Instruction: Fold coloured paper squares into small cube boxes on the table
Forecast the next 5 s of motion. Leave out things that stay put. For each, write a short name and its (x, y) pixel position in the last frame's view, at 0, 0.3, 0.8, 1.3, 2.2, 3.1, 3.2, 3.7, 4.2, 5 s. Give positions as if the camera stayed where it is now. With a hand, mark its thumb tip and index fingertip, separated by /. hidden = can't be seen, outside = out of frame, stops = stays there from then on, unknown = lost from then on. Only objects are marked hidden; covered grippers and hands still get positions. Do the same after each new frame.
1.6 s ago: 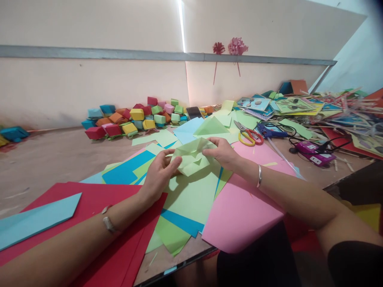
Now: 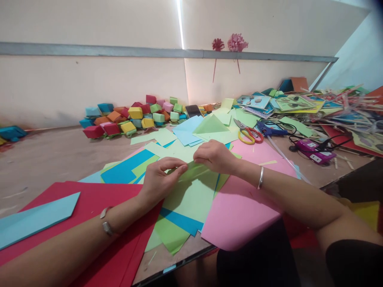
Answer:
light green origami paper box: (191, 169) (197, 144) (190, 154) (185, 157) (186, 167) (189, 164) (191, 163) (196, 162) (197, 162) (199, 157)
left hand: (185, 165)/(185, 169) (175, 153)/(173, 155) (180, 156)/(179, 162) (181, 157)/(177, 148) (175, 166)/(178, 169) (187, 170)/(183, 169) (187, 169)/(183, 169) (181, 171)/(187, 169) (179, 173)/(188, 170) (180, 172)/(188, 167)
right hand: (195, 157)/(197, 162) (206, 139)/(206, 143) (205, 139)/(205, 145) (199, 149)/(195, 149) (194, 169)/(195, 173) (198, 163)/(199, 167) (203, 168)/(204, 173) (227, 163)/(222, 169) (228, 167)/(224, 172) (233, 161)/(231, 167)

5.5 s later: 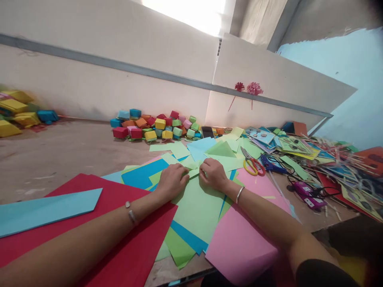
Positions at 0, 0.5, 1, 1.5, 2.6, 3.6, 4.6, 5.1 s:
light green origami paper box: (193, 169) (191, 169) (190, 172) (190, 173) (184, 164) (189, 169) (197, 176) (197, 176)
left hand: (187, 174)/(188, 173) (182, 177)/(188, 171) (180, 176)/(185, 177) (182, 176)/(186, 177) (191, 174)/(189, 166) (195, 174)/(191, 172) stops
right hand: (202, 169)/(201, 171) (200, 169)/(198, 168) (197, 177)/(198, 177) unknown

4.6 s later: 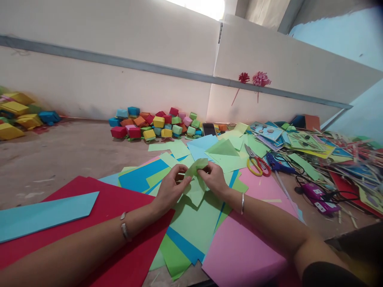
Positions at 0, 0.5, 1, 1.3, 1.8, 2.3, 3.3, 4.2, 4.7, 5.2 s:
light green origami paper box: (196, 179) (196, 179) (196, 185) (199, 186) (196, 188) (196, 183) (191, 192) (195, 168) (196, 161) (190, 168)
left hand: (192, 177)/(188, 173) (192, 175)/(191, 174) (195, 172)/(195, 172) (194, 173)/(194, 174) (195, 171)/(193, 173) (191, 169)/(188, 172) (198, 175)/(201, 177) (195, 176)/(196, 169) (198, 178)/(194, 167) (190, 178)/(192, 165)
right hand: (199, 171)/(199, 172) (193, 175)/(194, 176) (195, 175)/(189, 172) (193, 174)/(189, 174) (199, 171)/(201, 172) (202, 174)/(194, 172) (198, 176)/(205, 180) (198, 172)/(201, 171) (201, 168)/(204, 170) (197, 177)/(201, 174)

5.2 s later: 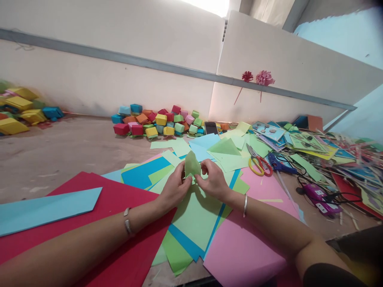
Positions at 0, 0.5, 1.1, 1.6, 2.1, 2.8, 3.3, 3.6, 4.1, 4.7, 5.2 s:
light green origami paper box: (192, 166) (189, 171) (194, 172) (199, 168) (198, 169) (198, 178) (196, 176) (196, 177) (196, 175) (201, 179) (198, 180)
left hand: (193, 176)/(194, 164) (192, 176)/(192, 172) (194, 174)/(193, 171) (196, 176)/(193, 169) (195, 172)/(195, 169) (197, 171)/(200, 175) (197, 172)/(201, 171) (197, 172)/(200, 174) (196, 170)/(200, 171) (200, 175)/(206, 180) (199, 174)/(203, 177)
right hand: (199, 175)/(203, 172) (196, 176)/(194, 175) (196, 176)/(195, 175) (201, 169)/(201, 171) (196, 173)/(197, 172) (201, 174)/(191, 172) (203, 170)/(203, 171) (203, 172)/(203, 173) (206, 169)/(198, 172) (208, 173)/(207, 180) (203, 172)/(205, 180)

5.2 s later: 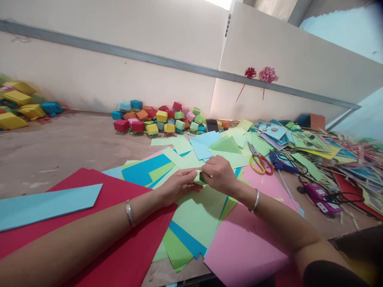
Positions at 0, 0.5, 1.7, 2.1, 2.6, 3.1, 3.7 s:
light green origami paper box: (200, 178) (202, 179) (199, 174) (192, 169) (181, 143) (170, 147) (171, 146)
left hand: (200, 172)/(205, 175) (201, 175)/(205, 172) (198, 169)/(202, 170) (190, 164)/(195, 168) (201, 194)/(207, 195) (206, 209)/(209, 206) (199, 207)/(204, 207)
right hand: (204, 170)/(206, 178) (206, 174)/(205, 179) (203, 167)/(197, 161) (201, 165)/(196, 170) (185, 147)/(186, 149) (177, 144)/(175, 143) (243, 149)/(239, 144)

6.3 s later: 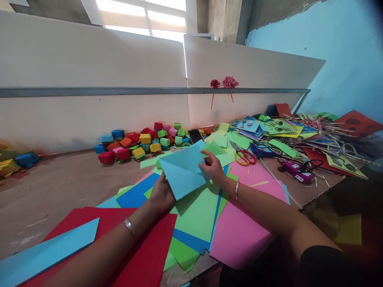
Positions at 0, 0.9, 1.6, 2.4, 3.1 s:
light blue paper square: (184, 170) (189, 179) (189, 184) (187, 183) (192, 187)
right hand: (199, 165)/(199, 152) (204, 166)/(191, 163) (203, 180)/(197, 186) (190, 180)/(203, 177) (192, 172)/(193, 175)

